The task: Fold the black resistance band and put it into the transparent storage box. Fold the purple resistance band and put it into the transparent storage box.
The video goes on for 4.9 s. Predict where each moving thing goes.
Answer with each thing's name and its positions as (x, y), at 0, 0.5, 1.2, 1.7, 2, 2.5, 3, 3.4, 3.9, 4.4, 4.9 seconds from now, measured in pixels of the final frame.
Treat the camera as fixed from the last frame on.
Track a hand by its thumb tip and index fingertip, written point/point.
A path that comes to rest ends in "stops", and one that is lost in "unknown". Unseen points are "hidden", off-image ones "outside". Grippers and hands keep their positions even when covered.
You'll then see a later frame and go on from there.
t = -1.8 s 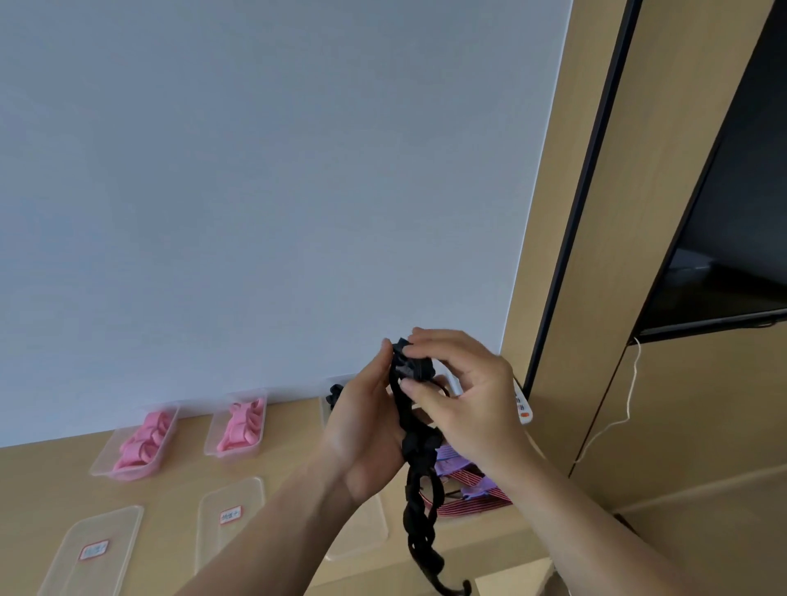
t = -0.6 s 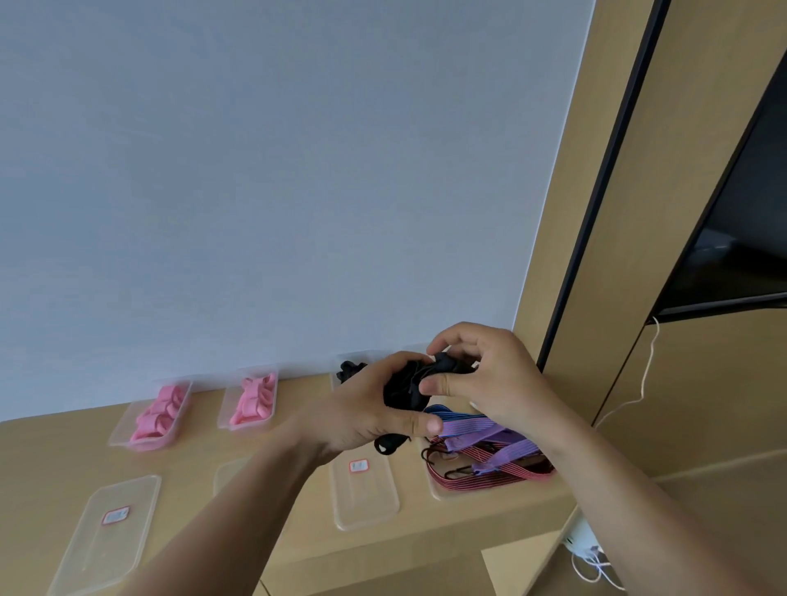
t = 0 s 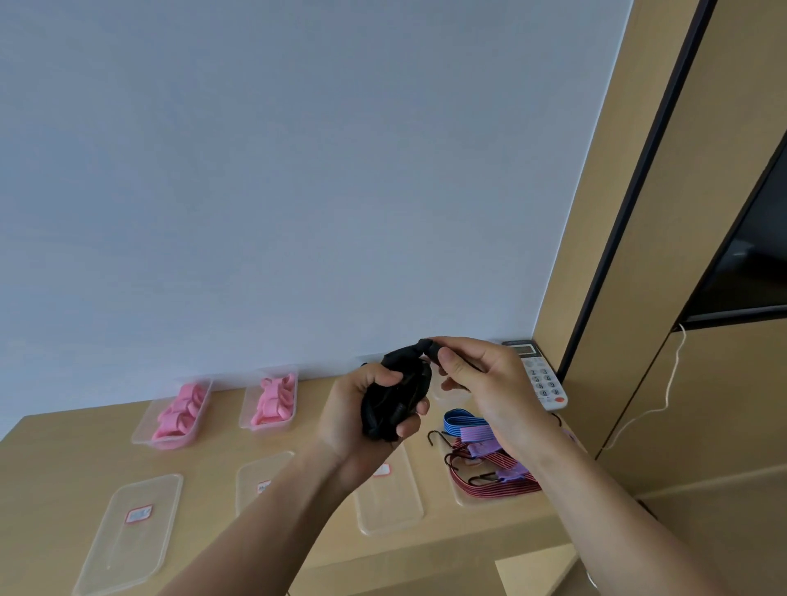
black resistance band: (396, 393) (335, 399) (367, 400) (367, 386) (373, 390) (382, 391) (387, 387) (387, 385) (363, 393) stops
purple resistance band: (492, 450) (492, 450) (492, 450) (492, 450) (492, 450) (492, 450) (492, 450) (492, 450) (520, 441) (506, 439) (507, 424)
left hand: (406, 383)/(434, 366) (337, 386)/(358, 372) (369, 380)/(378, 392) (350, 381)/(351, 377) (361, 394)/(358, 375) (373, 398)/(375, 369) (391, 376)/(379, 361) (395, 374)/(386, 363) (413, 395)/(407, 377) (389, 406)/(388, 380) (440, 403)/(443, 384)
right hand: (437, 351)/(423, 339) (370, 377)/(358, 378) (351, 403)/(351, 386) (364, 393)/(369, 367) (367, 399)/(381, 396) (380, 397)/(386, 388) (397, 403)/(397, 392) (417, 404)/(418, 393) (494, 448)/(481, 415) (472, 449)/(470, 427) (485, 421)/(483, 415)

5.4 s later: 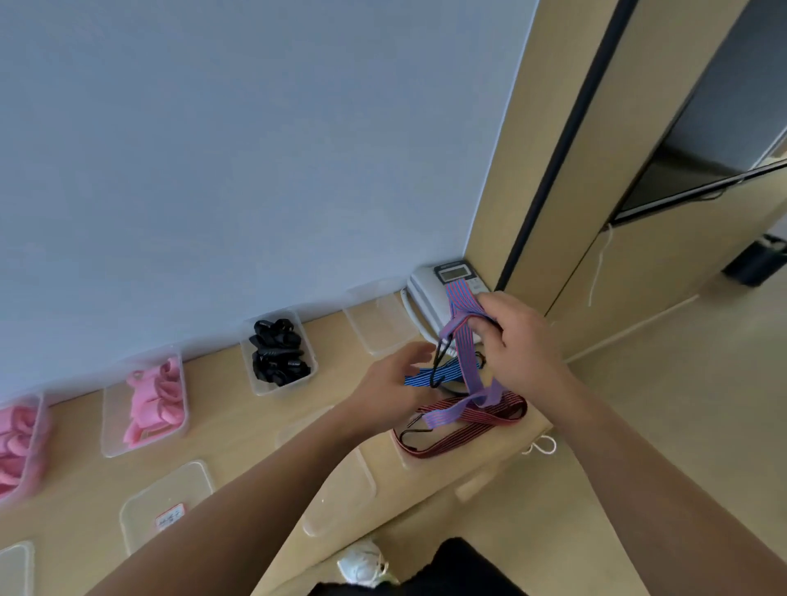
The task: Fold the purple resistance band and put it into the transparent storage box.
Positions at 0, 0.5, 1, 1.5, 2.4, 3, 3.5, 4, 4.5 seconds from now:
purple resistance band: (466, 350) (536, 289) (617, 417) outside outside (747, 550) (687, 553) (713, 561) (745, 594)
blue resistance band: (433, 375) (456, 416) (675, 528) stops
left hand: (437, 395)/(435, 353) (492, 426)/(490, 371) (470, 341)/(499, 359) (739, 411)/(758, 424) (744, 447)/(697, 422) (638, 415)/(683, 412) (622, 479)/(625, 414) (617, 461)/(625, 443) (656, 468)/(643, 446)
right hand: (479, 321)/(474, 325) (534, 192)/(508, 182) (631, 429)/(622, 424) outside (725, 388)/(737, 350) (671, 405)/(688, 405) (643, 435)/(670, 413) (660, 412)/(718, 416) (699, 449)/(724, 453)

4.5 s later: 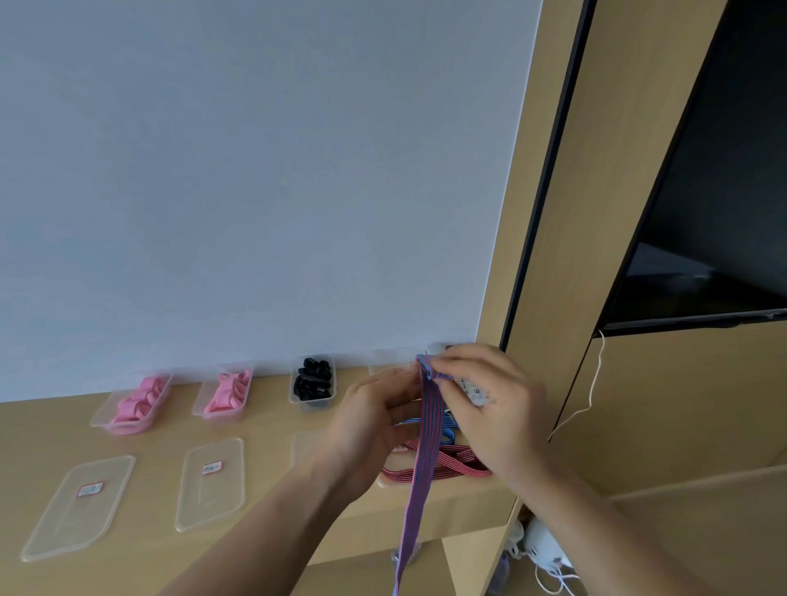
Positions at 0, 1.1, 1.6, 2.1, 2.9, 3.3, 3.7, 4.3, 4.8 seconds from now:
purple resistance band: (430, 412) (443, 401) (437, 416) (433, 412) (445, 395) (449, 410) (445, 408) (447, 404) (460, 376)
left hand: (422, 371)/(440, 380) (433, 374)/(454, 391) (428, 373)/(452, 389) (431, 389)/(448, 390) (444, 418)/(454, 422) (435, 417)/(467, 416) (436, 383)/(463, 391) (440, 390)/(460, 400) (443, 396)/(466, 408)
right hand: (447, 369)/(440, 358) (443, 368)/(441, 356) (462, 400)/(442, 388) (443, 399)/(451, 371) (451, 370)/(460, 345) (456, 388)/(455, 371) (472, 410)/(452, 397) (446, 387)/(448, 366) (463, 364)/(475, 332)

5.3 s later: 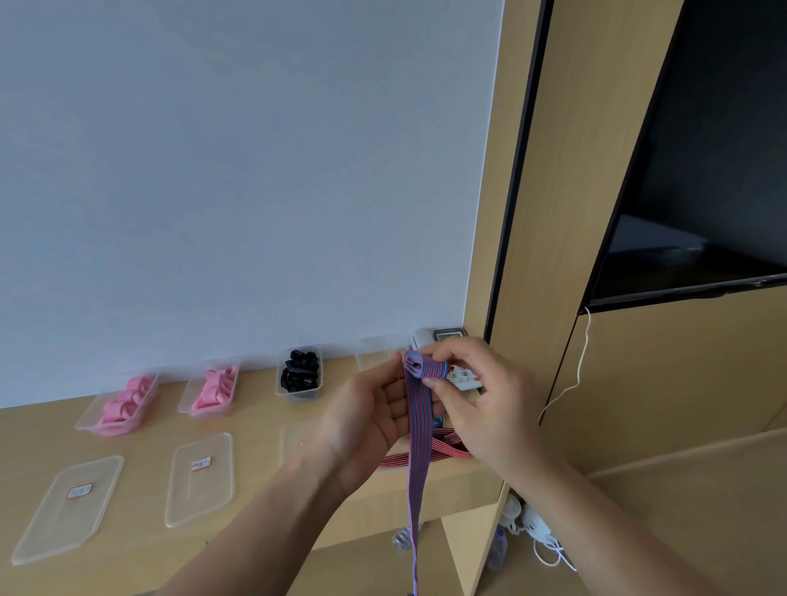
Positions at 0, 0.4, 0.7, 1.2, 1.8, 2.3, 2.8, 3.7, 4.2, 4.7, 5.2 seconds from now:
purple resistance band: (422, 383) (412, 396) (419, 403) (428, 383) (434, 370) (423, 379) (408, 396) (426, 373) (424, 373) (412, 400) (413, 412)
left hand: (403, 359)/(436, 367) (410, 374)/(428, 373) (423, 391)/(429, 377) (399, 370)/(433, 392) (409, 381)/(438, 400) (401, 368)/(437, 384) (400, 352)/(420, 365) (400, 363)/(429, 389) (400, 361)/(437, 388) (401, 370)/(426, 380) (407, 384)/(428, 388)
right hand: (431, 371)/(434, 355) (418, 393)/(420, 373) (417, 399)/(413, 357) (430, 376)/(431, 345) (436, 359)/(438, 325) (437, 365)/(429, 345) (423, 399)/(410, 401) (426, 370)/(431, 334) (426, 374)/(434, 343) (415, 421)/(417, 408) (406, 388)/(403, 372)

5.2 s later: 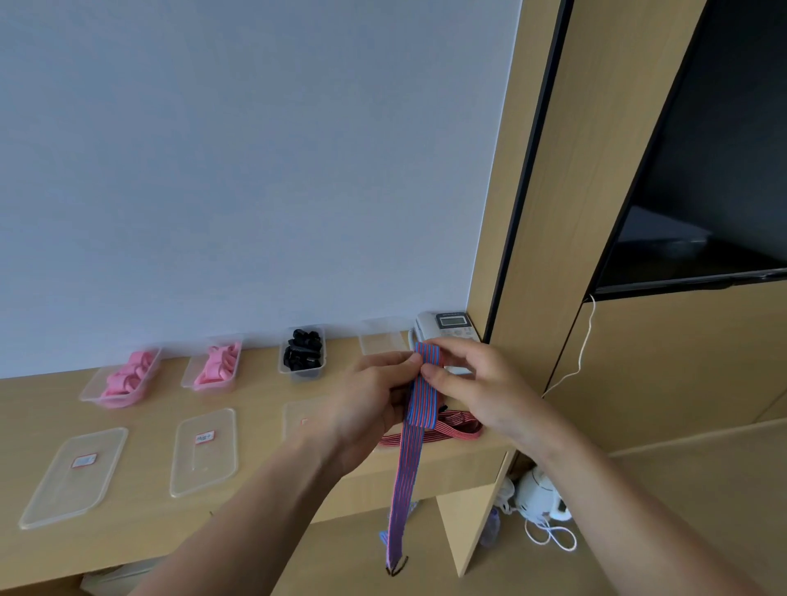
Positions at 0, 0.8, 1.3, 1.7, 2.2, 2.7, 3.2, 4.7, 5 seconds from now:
purple resistance band: (423, 391) (441, 357) (427, 379) (415, 384) (421, 381) (428, 355) (409, 368) (422, 380) (426, 367)
left hand: (417, 362)/(438, 367) (413, 354)/(447, 387) (409, 345)/(439, 357) (415, 352)/(435, 351) (426, 352)/(435, 360) (410, 349)/(448, 385) (393, 329)/(433, 351) (402, 353)/(435, 368) (405, 360)/(431, 379)
right hand: (416, 367)/(414, 351) (441, 349)/(445, 314) (452, 375)/(430, 367) (428, 389)/(427, 374) (426, 381)/(427, 331) (437, 358)/(431, 315) (408, 397)/(412, 385) (434, 375)/(416, 330) (437, 359)/(421, 315)

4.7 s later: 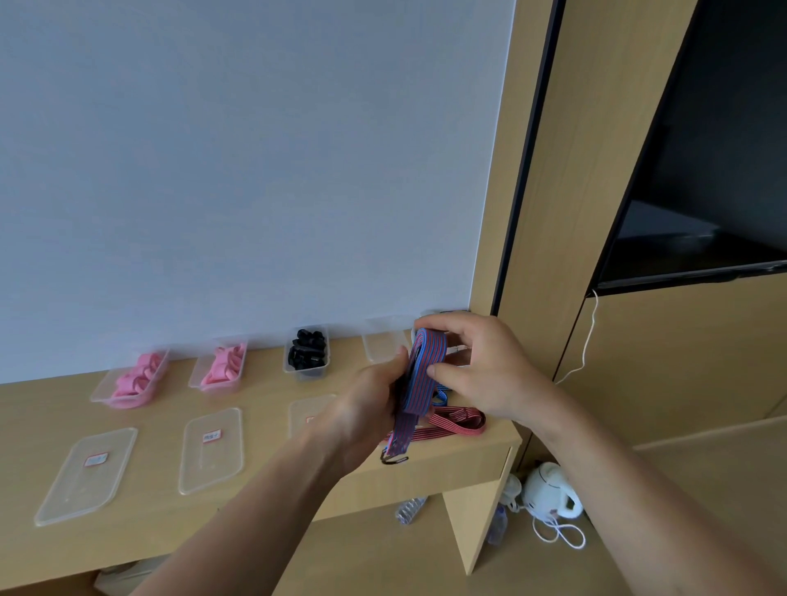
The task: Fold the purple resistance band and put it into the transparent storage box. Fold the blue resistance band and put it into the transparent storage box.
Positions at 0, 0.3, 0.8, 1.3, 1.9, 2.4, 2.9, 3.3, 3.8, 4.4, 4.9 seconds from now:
purple resistance band: (421, 374) (424, 361) (408, 369) (369, 392) (325, 421) (353, 354) (379, 333) (381, 337) (388, 341) stops
blue resistance band: (440, 393) (440, 393) (440, 393) (440, 393) (440, 393) (440, 393) (440, 393) (440, 393) (440, 393) (396, 396) (410, 319)
left hand: (401, 347)/(434, 362) (403, 354)/(430, 373) (395, 341)/(425, 355) (375, 376)/(366, 354) (325, 421)/(331, 389) (358, 361)/(360, 336) (376, 339)/(366, 321) (381, 343)/(378, 328) (383, 341)/(380, 327) (369, 371)/(372, 362) (374, 351)/(373, 345)
right hand: (432, 368)/(414, 324) (435, 352)/(418, 309) (428, 367)/(408, 331) (367, 423)/(384, 390) (320, 429)/(341, 406) (349, 364)/(353, 341) (383, 339)/(384, 324) (383, 347)/(387, 337) (404, 335)/(408, 330) (417, 396)/(418, 392) (428, 328)/(430, 325)

